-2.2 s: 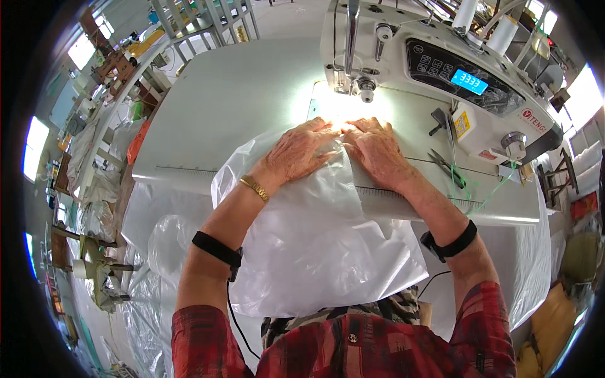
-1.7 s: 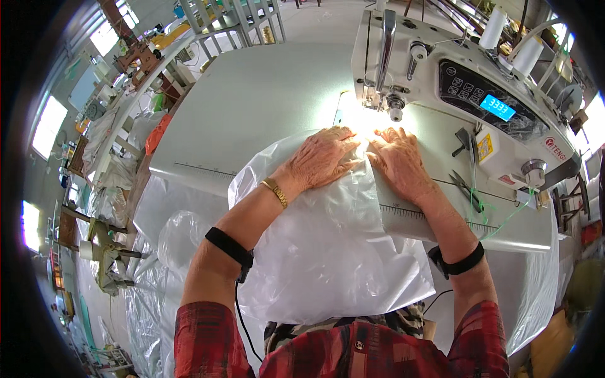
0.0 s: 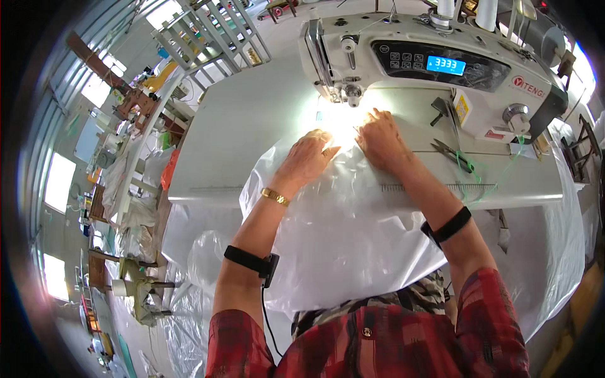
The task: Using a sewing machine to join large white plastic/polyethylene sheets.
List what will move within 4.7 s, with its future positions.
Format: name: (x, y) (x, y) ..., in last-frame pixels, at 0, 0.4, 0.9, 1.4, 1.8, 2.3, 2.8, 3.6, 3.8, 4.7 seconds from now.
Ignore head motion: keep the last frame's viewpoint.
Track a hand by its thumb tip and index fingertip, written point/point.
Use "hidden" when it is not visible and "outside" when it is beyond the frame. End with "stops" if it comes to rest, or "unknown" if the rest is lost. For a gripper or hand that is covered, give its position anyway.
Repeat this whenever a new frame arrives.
large translucent white plastic sheet: (336, 227) (326, 217) (310, 229) (282, 253) (315, 237) (311, 230) (311, 231) (309, 237) (303, 246) (304, 241)
left hand: (337, 150)/(332, 137) (287, 270)/(253, 235) (247, 281)/(239, 278) (185, 300)/(180, 299) (292, 284)/(272, 246) (252, 301)/(254, 298) (231, 366)/(231, 364) outside (191, 367)/(191, 358) (159, 301)/(161, 297)
right hand: (358, 137)/(365, 135) (357, 130)/(361, 124) (373, 138)/(365, 119) (354, 207)/(330, 187) (371, 228)/(369, 209) (353, 227)/(352, 226) (335, 226)/(327, 231) (327, 263)/(321, 250) (330, 282)/(325, 274) (334, 296)/(334, 291)

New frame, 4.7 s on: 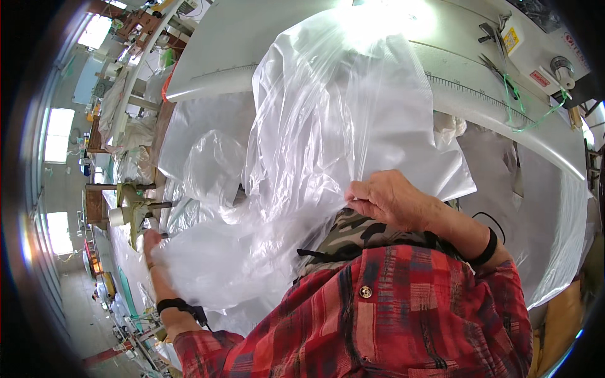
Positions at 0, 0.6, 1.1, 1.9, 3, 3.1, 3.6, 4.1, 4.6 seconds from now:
large translucent white plastic sheet: (326, 142) (334, 132) (333, 119) (322, 116) (327, 106) (323, 95) (294, 123) (303, 131) (316, 122)
left hand: (161, 210)/(164, 206) (341, 189)/(347, 179) (325, 168)/(331, 173) (366, 180)/(367, 183) (329, 170)/(327, 170) (325, 162)/(321, 161) (336, 195)/(337, 192) (352, 191)/(355, 177) (358, 191)/(371, 175)
right hand: (357, 202)/(357, 196) (337, 224)/(335, 213) (350, 194)/(343, 169) (398, 193)/(408, 194) (374, 152)/(373, 125) (325, 177)/(313, 156) (318, 184)/(304, 174) (390, 44)/(399, 37) (389, 53)/(397, 41)

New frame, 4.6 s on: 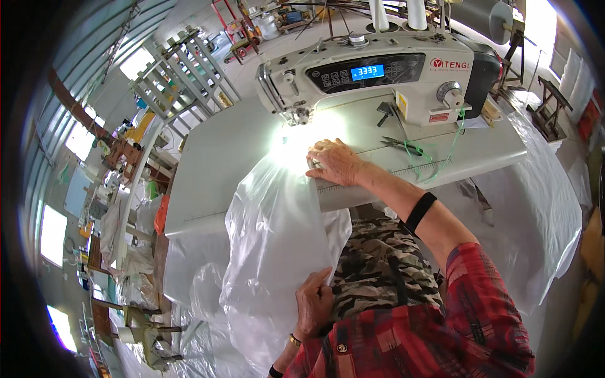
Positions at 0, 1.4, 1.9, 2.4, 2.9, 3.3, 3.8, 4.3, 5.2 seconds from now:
large translucent white plastic sheet: (274, 246) (266, 208) (272, 229) (272, 234) (274, 240) (273, 234) (270, 230) (270, 246) (263, 233)
left hand: (323, 285)/(327, 270) (326, 231)/(306, 199) (289, 370)/(276, 355) (272, 283)/(269, 273) (281, 280)/(282, 284) (265, 278)/(268, 283) (275, 277)/(277, 280) (313, 284)/(313, 288) (262, 285)/(260, 284)
right hand: (309, 174)/(313, 160) (321, 166)/(309, 149) (330, 169)/(317, 146) (293, 271)/(298, 274) (310, 292)/(315, 299) (311, 289)/(315, 294) (343, 232)/(347, 228) (327, 293)/(329, 293) (295, 262)/(289, 249)

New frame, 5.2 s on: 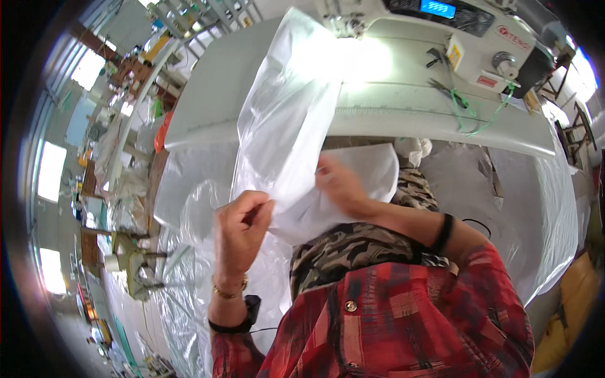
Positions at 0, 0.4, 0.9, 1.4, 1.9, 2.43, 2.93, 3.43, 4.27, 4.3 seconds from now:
large translucent white plastic sheet: (284, 146) (265, 151) (275, 170) (278, 158) (290, 139) (288, 107) (279, 107) (286, 185) (294, 179) (290, 179)
left hand: (274, 204)/(271, 203) (299, 233)/(305, 226) (332, 236)/(332, 231) (331, 231)/(335, 214) (330, 216)/(339, 203) (336, 131)/(341, 129) (350, 104)/(350, 97) (369, 238)/(373, 228) (339, 239)/(341, 230) (335, 241)/(337, 232)
right hand: (310, 187)/(306, 173) (252, 217)/(240, 204) (357, 114)/(352, 109) (344, 104)/(342, 99) (339, 95)/(344, 76) (336, 94)/(350, 87) (350, 91)/(352, 85) (367, 76)/(365, 67) (377, 78)/(378, 65) (375, 82)/(375, 68)

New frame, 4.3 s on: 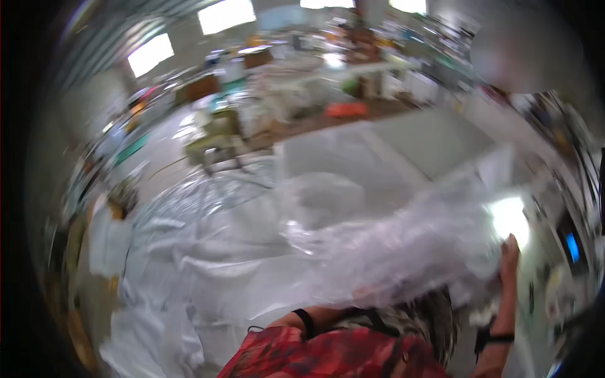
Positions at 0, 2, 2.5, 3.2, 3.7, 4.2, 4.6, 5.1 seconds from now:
large translucent white plastic sheet: (406, 246) (417, 215) (422, 220) (423, 223) (444, 232) (427, 229) (426, 228) (422, 240)
left hand: (387, 309)/(393, 306) (421, 235)/(420, 230) (425, 276)/(429, 262) (422, 266)/(416, 270) (445, 222)/(443, 222) (432, 296)/(432, 295) (435, 299)/(433, 296) (434, 299)/(443, 287)
right hand: (504, 246)/(511, 237) (441, 293)/(435, 291) (438, 290)/(441, 282) (418, 286)/(408, 292) (439, 286)/(440, 282) (427, 304)/(420, 302) (399, 319)/(402, 323) (487, 267)/(490, 263)

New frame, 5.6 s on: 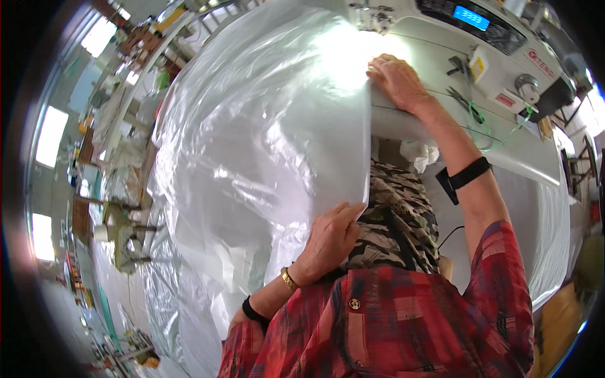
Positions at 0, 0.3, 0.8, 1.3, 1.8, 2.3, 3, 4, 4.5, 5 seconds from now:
large translucent white plastic sheet: (265, 156) (272, 126) (272, 105) (268, 94) (266, 116) (272, 129) (271, 130) (275, 125) (275, 110) (312, 89)
left hand: (351, 220)/(362, 205) (342, 215)/(353, 203) (339, 157)/(349, 148) (351, 83)/(351, 85) (344, 169)/(329, 143) (329, 185)/(325, 183) (320, 175)/(322, 184) (321, 163)/(321, 167) (326, 187)/(317, 193) (345, 185)/(333, 189)
right hand: (368, 72)/(372, 65) (360, 82)/(372, 75) (355, 99)/(363, 72) (368, 92)/(363, 81) (381, 80)/(377, 63) (373, 182)/(375, 180) (325, 214)/(318, 205) (367, 189)/(360, 191) (344, 201)/(345, 209) (362, 197)/(362, 204)

